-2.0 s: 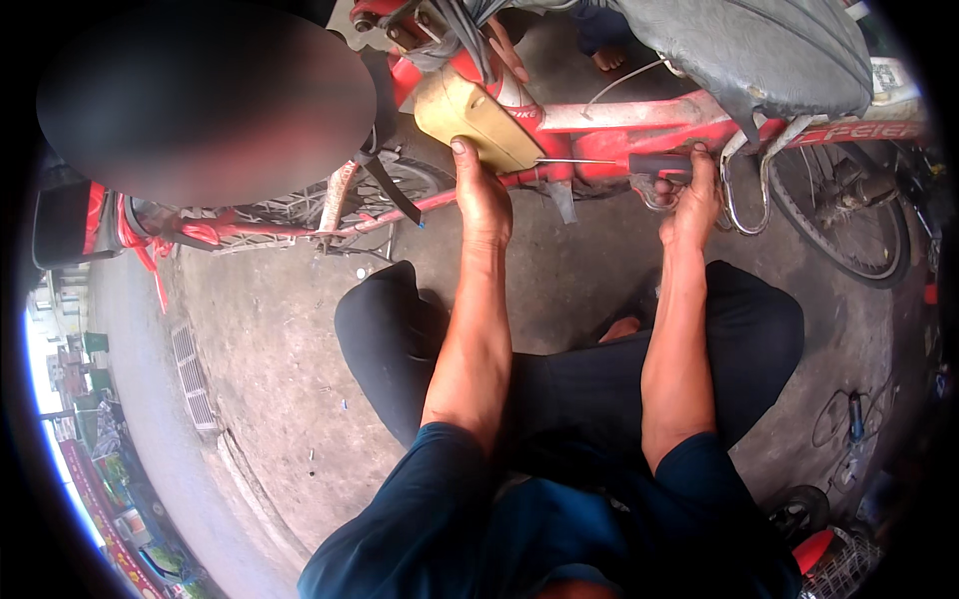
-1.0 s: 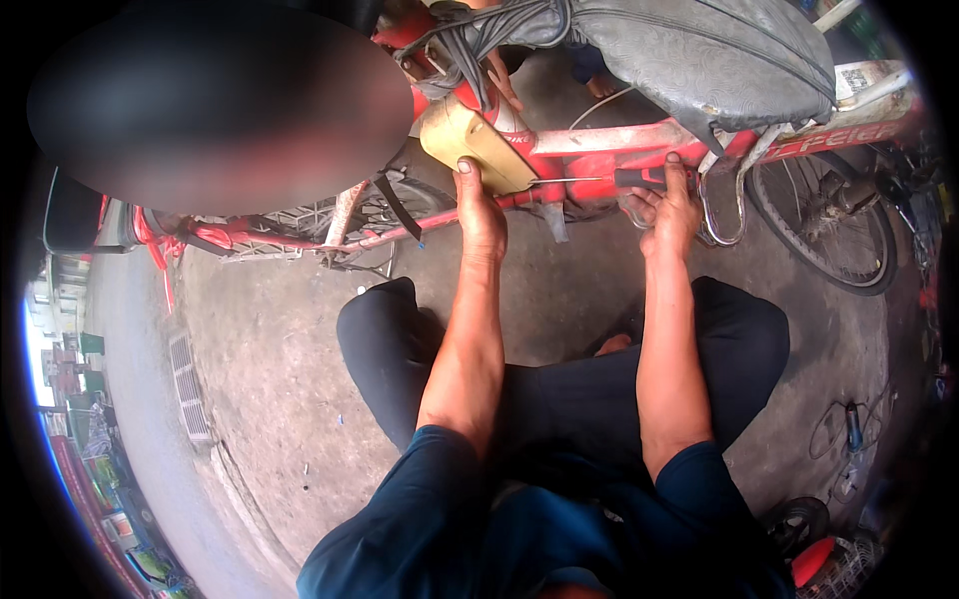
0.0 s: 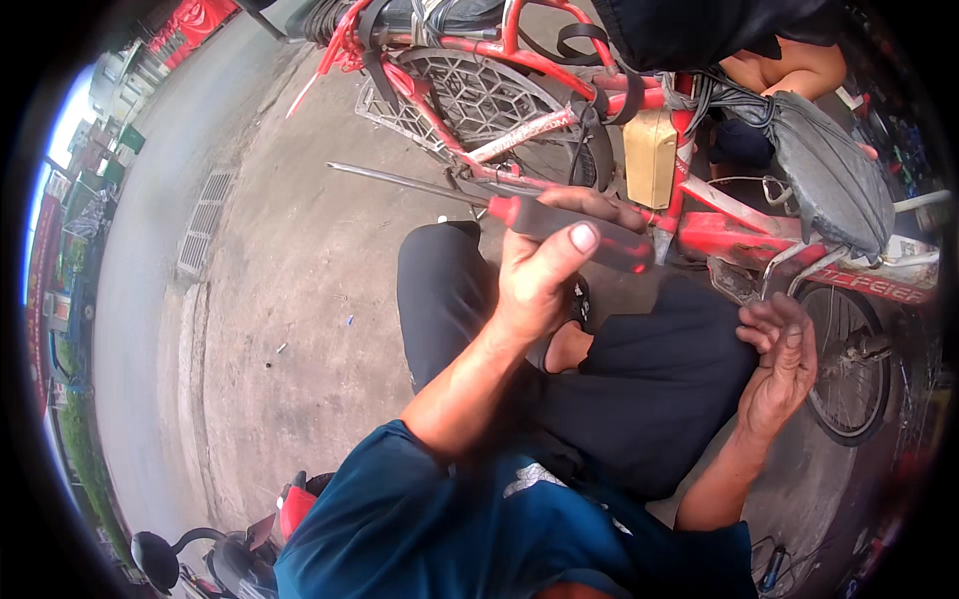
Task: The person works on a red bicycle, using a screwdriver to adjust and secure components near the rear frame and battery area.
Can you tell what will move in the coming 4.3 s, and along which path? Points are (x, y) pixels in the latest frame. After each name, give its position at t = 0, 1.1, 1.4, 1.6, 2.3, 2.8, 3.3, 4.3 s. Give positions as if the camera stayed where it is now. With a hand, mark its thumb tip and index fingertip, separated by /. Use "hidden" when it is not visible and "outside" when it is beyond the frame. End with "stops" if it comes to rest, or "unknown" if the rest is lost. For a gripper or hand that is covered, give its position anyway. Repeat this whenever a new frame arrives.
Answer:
red and black screwdriver: (509, 211) (317, 307) (316, 324) (262, 329) (137, 261) (147, 212) (283, 11) outside
green-covered stool with casters: hidden (331, 355) (356, 340) (376, 329) (469, 280) (329, 288) (251, 298) (286, 107)
left hand: (587, 232)/(607, 208) (327, 295)/(333, 298) (327, 314)/(331, 320) (265, 311)/(278, 322) (145, 263)/(144, 270) (149, 222)/(144, 224) (268, 22)/(270, 21) outside
right hand: (799, 327)/(776, 296) (618, 362)/(622, 354) (657, 318)/(662, 306) (711, 290)/(714, 276) (516, 340)/(564, 312) (275, 295)/(337, 303) (191, 246)/(209, 266) (274, 40)/(268, 58)

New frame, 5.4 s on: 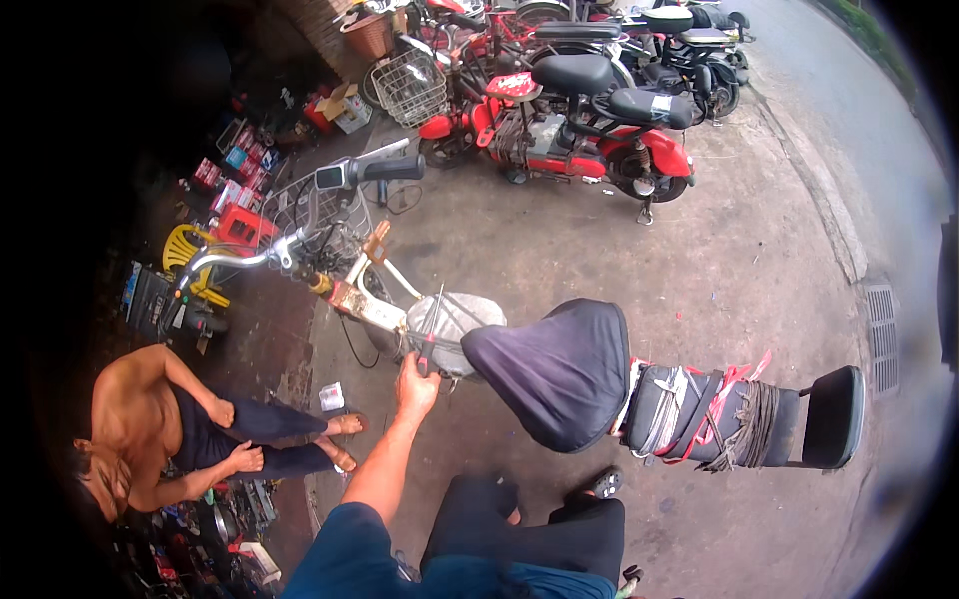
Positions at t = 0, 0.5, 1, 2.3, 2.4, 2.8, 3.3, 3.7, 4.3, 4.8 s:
red and black screwdriver: (430, 340) (477, 280) (478, 296) (475, 394) (475, 390) (488, 371) (490, 366) (490, 366) (492, 368) (496, 358)
left hand: (434, 371)/(418, 350) (470, 310)/(460, 288) (474, 305)/(473, 291) (446, 384)/(453, 377) (446, 378)/(451, 374) (454, 362)/(459, 354) (453, 359)/(459, 352) (453, 358)/(459, 351) (455, 362)/(461, 353) (460, 346)/(468, 343)
right hand: (627, 581)/(636, 570) (585, 480)/(594, 474) (571, 468)/(579, 464) (516, 400)/(508, 399) (516, 400)/(509, 399) (546, 385)/(581, 379) (554, 373)/(587, 366) stops

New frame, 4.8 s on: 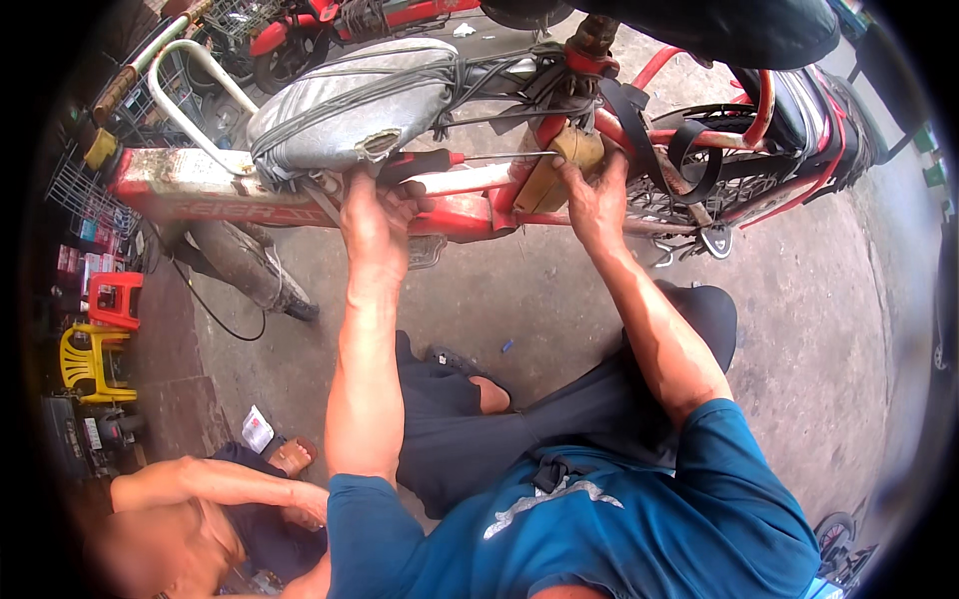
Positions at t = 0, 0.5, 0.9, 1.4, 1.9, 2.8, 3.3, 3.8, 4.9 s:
left hand: (373, 164)/(388, 156) (374, 152)/(368, 143) (383, 153)/(377, 141) (380, 153)/(373, 142) (366, 152)/(368, 140) (388, 164)/(375, 145) (374, 150)/(367, 141) (378, 156)/(365, 142) (382, 153)/(370, 136)
right hand: (561, 161)/(600, 137) (543, 205)/(559, 195) (581, 174)/(619, 151) (563, 172)/(592, 149) (551, 174)/(583, 159) (551, 172)/(582, 158) (552, 174)/(583, 159) (555, 172)/(584, 159) (438, 151)/(433, 149)

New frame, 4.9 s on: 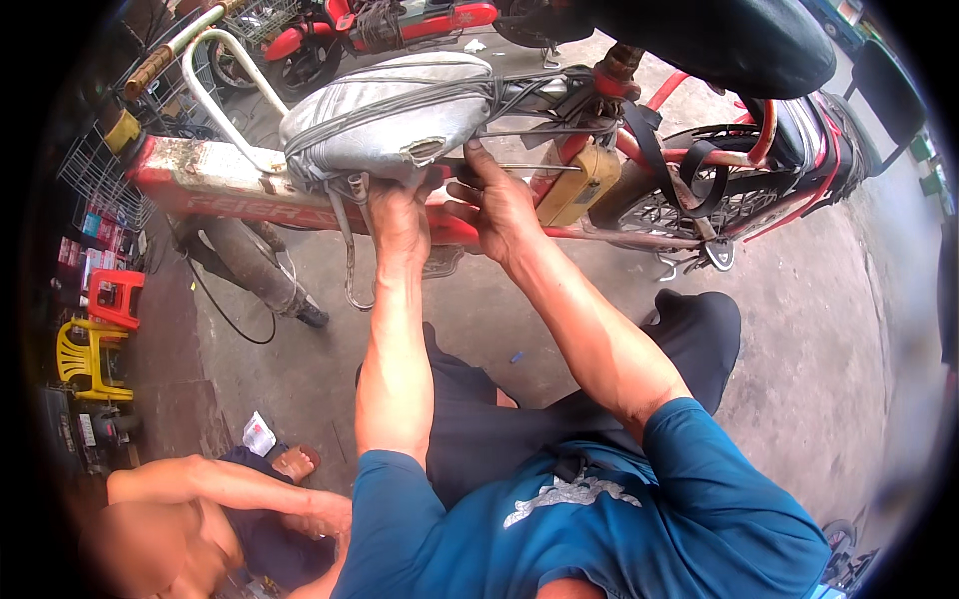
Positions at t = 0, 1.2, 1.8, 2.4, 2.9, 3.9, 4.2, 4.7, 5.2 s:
left hand: (419, 156)/(406, 140) (435, 157)/(435, 152) (441, 165)/(431, 153) (434, 156)/(437, 153) (427, 156)/(434, 151) (438, 160)/(432, 147) (442, 167)/(434, 154) (440, 155)/(429, 142) (419, 155)/(410, 141)
right hand: (472, 159)/(465, 157) (490, 158)/(487, 156) (490, 158)/(487, 156) (487, 157)/(483, 154) (487, 159)/(481, 160) (496, 149)/(488, 153) (493, 151)/(488, 151) (503, 148)/(493, 150) (597, 175)/(628, 159)

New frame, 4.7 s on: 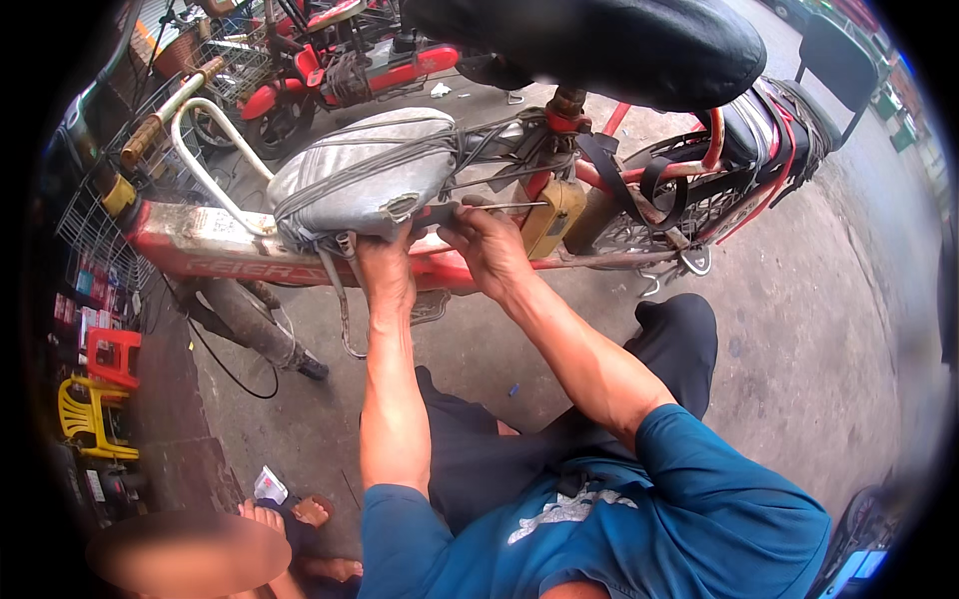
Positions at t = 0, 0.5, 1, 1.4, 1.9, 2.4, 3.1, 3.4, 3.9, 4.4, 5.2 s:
left hand: (407, 212)/(396, 200) (388, 214)/(379, 201) (398, 225)/(387, 210) (390, 219)/(380, 205) (387, 215)/(377, 200) (390, 210)/(379, 193) (397, 207)/(395, 196) (394, 211)/(388, 196) (389, 223)/(384, 205) (388, 212)/(389, 204) (378, 216)/(382, 209)
right hand: (464, 198)/(456, 200) (557, 209)/(585, 187) (535, 213)/(571, 186) (535, 212)/(573, 182) (536, 213)/(574, 183) (541, 213)/(570, 184) (550, 212)/(571, 185) (528, 252)/(543, 233) (436, 235)/(433, 226) (432, 234)/(436, 233) (442, 234)/(439, 216)

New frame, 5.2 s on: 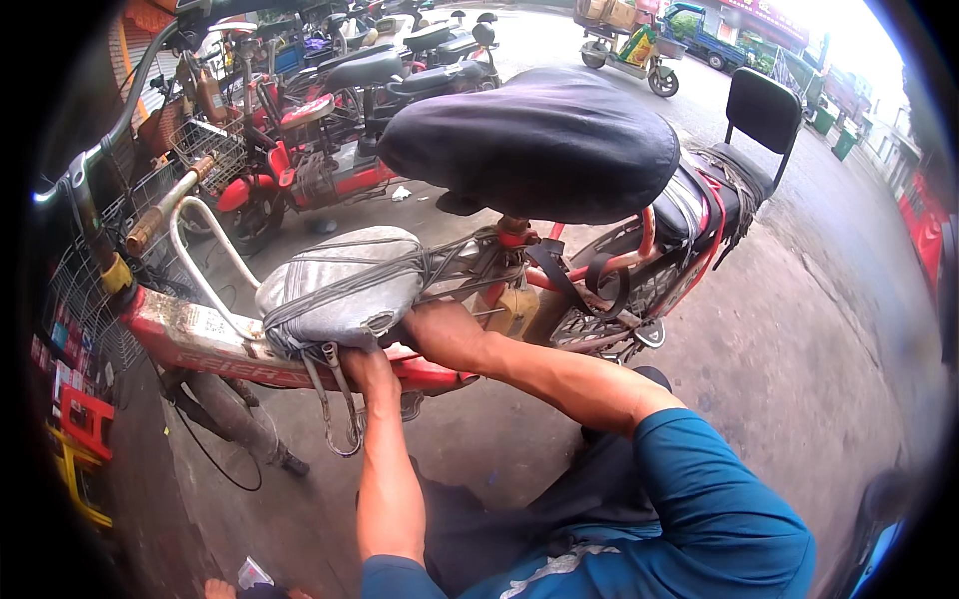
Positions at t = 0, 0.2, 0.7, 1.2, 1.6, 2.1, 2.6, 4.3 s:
red and black screwdriver: (420, 322) (422, 322) (408, 334) (419, 318) (425, 340) (419, 371) stops
left hand: (355, 323)/(357, 315) (349, 324)/(353, 317) (361, 326)/(368, 322) (370, 310)/(371, 308) (368, 327)/(362, 328) (373, 366)/(368, 376) stops
right hand: (415, 339)/(411, 323) (415, 343)/(413, 330) (416, 342)/(410, 333) (419, 367)/(415, 336) (526, 345)/(540, 332) (494, 354)/(510, 332) (487, 355)/(512, 337) (409, 384)/(398, 369)

